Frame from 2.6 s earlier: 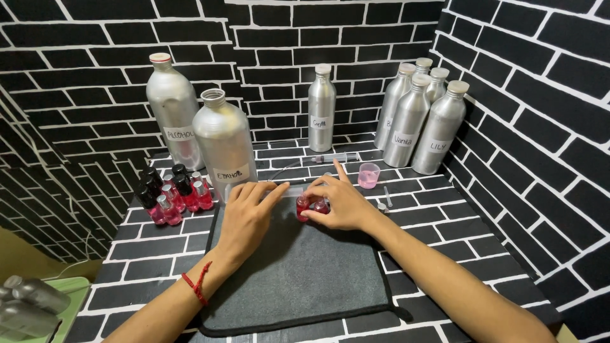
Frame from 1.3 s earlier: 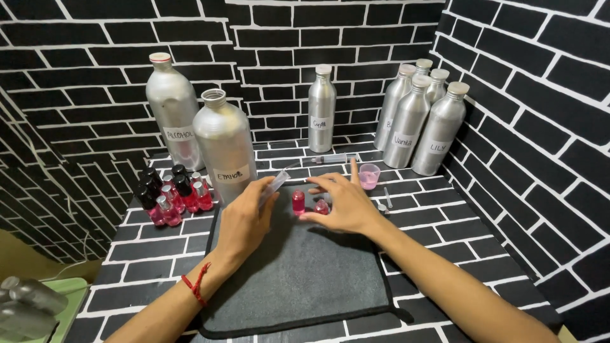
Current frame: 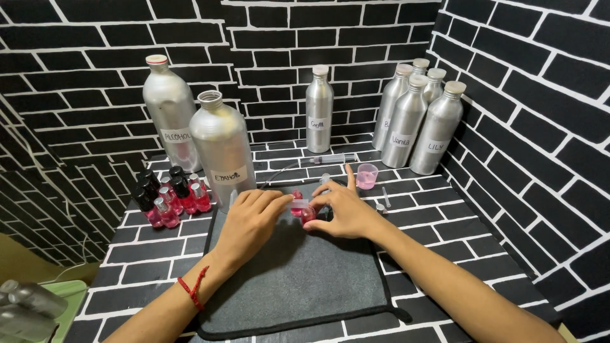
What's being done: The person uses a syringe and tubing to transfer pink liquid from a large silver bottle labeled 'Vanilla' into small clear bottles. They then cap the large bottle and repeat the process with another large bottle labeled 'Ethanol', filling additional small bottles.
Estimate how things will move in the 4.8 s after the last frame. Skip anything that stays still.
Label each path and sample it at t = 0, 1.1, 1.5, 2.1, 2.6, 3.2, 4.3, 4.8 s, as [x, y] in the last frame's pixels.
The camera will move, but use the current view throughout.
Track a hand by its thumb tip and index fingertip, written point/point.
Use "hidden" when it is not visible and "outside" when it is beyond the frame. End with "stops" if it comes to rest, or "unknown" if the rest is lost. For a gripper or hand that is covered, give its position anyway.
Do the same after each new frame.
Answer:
clear plastic graduated cylinder: [273, 201] [272, 200] [272, 200] [271, 199] [255, 193] stops
syringe with long tubing: [333, 158] [333, 158] [333, 158] [333, 158] [333, 158] [334, 158] [350, 133] [353, 131]
left hand: [285, 206]/[291, 198] [273, 208]/[293, 199] [272, 208]/[293, 197] [282, 202]/[284, 185] [262, 190]/[254, 176] [260, 190]/[253, 179] [260, 190]/[258, 176] [260, 190]/[258, 174]
right hand: [304, 229]/[310, 213] [305, 229]/[311, 212] [305, 229]/[310, 212] [305, 231]/[308, 211] [338, 156]/[338, 150] [344, 154]/[340, 149] [353, 144]/[347, 136] [356, 142]/[351, 131]

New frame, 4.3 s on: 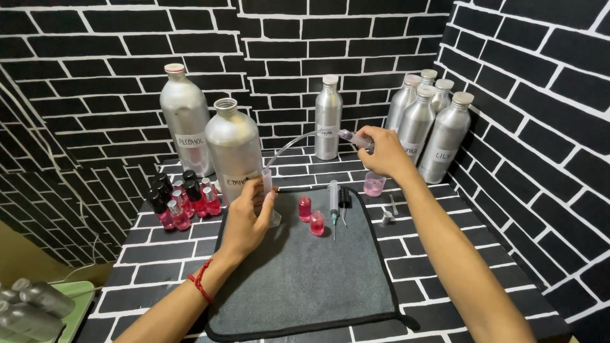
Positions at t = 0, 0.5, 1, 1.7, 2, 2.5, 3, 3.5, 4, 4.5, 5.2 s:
clear plastic graduated cylinder: [269, 196] [268, 196] [269, 195] [269, 197] [269, 197] [268, 198] [270, 200] [275, 202] [280, 203] stops
syringe with long tubing: [360, 141] [362, 139] [354, 141] [360, 143] [357, 140] [342, 172] [342, 181] stops
left hand: [271, 195]/[270, 181] [271, 195]/[270, 180] [272, 195]/[270, 178] [272, 195]/[270, 179] [272, 194]/[268, 179] [279, 196]/[277, 181] [283, 198]/[283, 186] [283, 202]/[287, 189] [288, 204]/[295, 192] [294, 210]/[299, 199] [290, 209]/[298, 202]
right hand: [363, 152]/[357, 144] [365, 150]/[360, 138] [359, 147]/[351, 136] [368, 148]/[353, 140] [365, 154]/[357, 142] [352, 178]/[346, 169] [333, 183]/[328, 170] [323, 233]/[319, 213] [314, 231]/[319, 216] stops

